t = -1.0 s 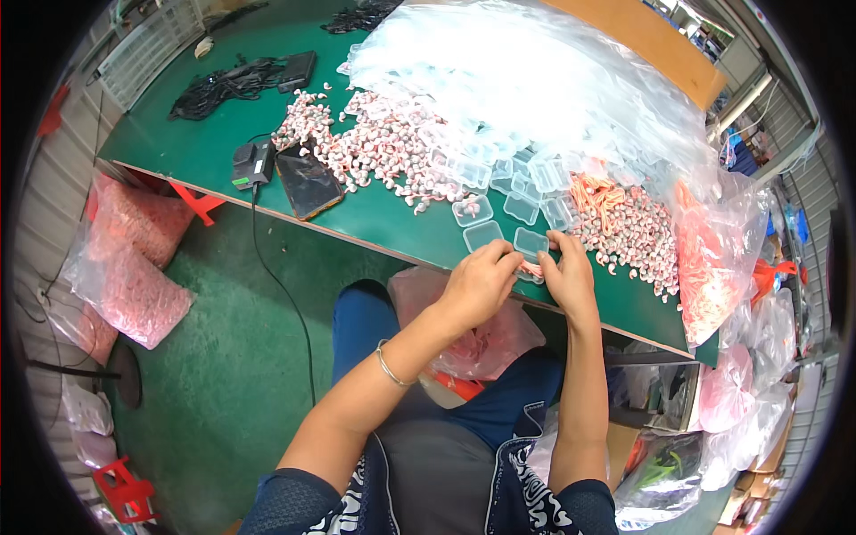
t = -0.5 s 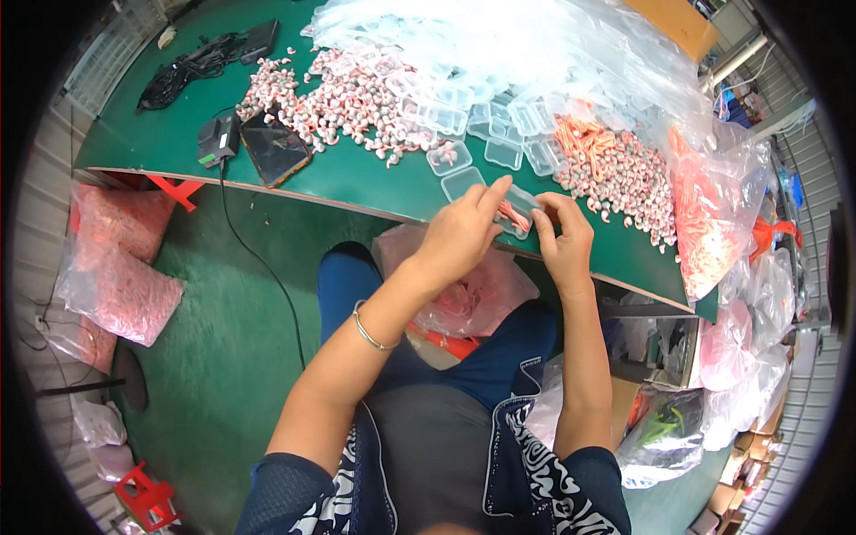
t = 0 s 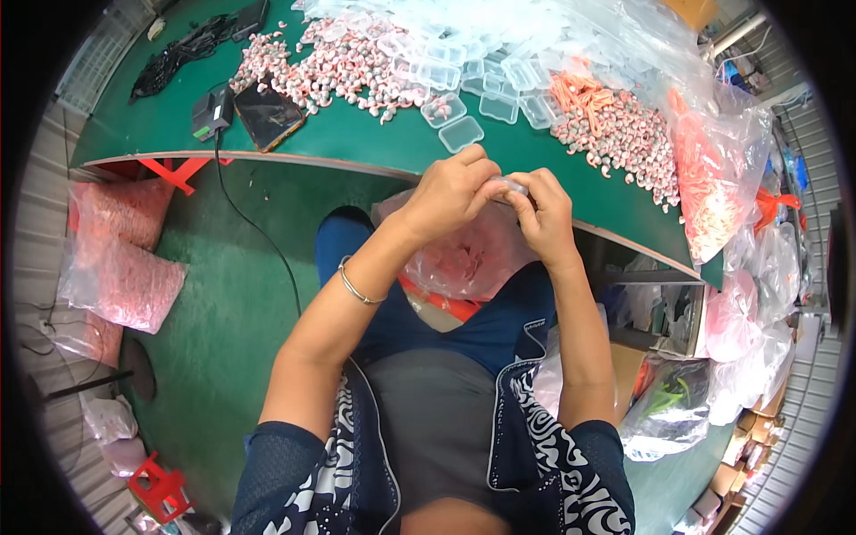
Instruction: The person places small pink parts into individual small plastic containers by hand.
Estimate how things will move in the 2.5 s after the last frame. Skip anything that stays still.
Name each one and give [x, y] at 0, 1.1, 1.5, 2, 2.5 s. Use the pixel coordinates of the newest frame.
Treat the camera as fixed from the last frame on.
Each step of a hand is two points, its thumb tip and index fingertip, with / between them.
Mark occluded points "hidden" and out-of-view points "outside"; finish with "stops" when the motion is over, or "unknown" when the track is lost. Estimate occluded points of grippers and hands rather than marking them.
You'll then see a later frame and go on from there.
left hand: [502, 186]/[493, 178] [430, 190]/[434, 179] [444, 215]/[447, 201] [441, 228]/[441, 225] [434, 219]/[427, 217]
right hand: [505, 194]/[511, 182] [572, 189]/[570, 181] [573, 205]/[578, 189] [572, 225]/[581, 204] [568, 227]/[579, 203]

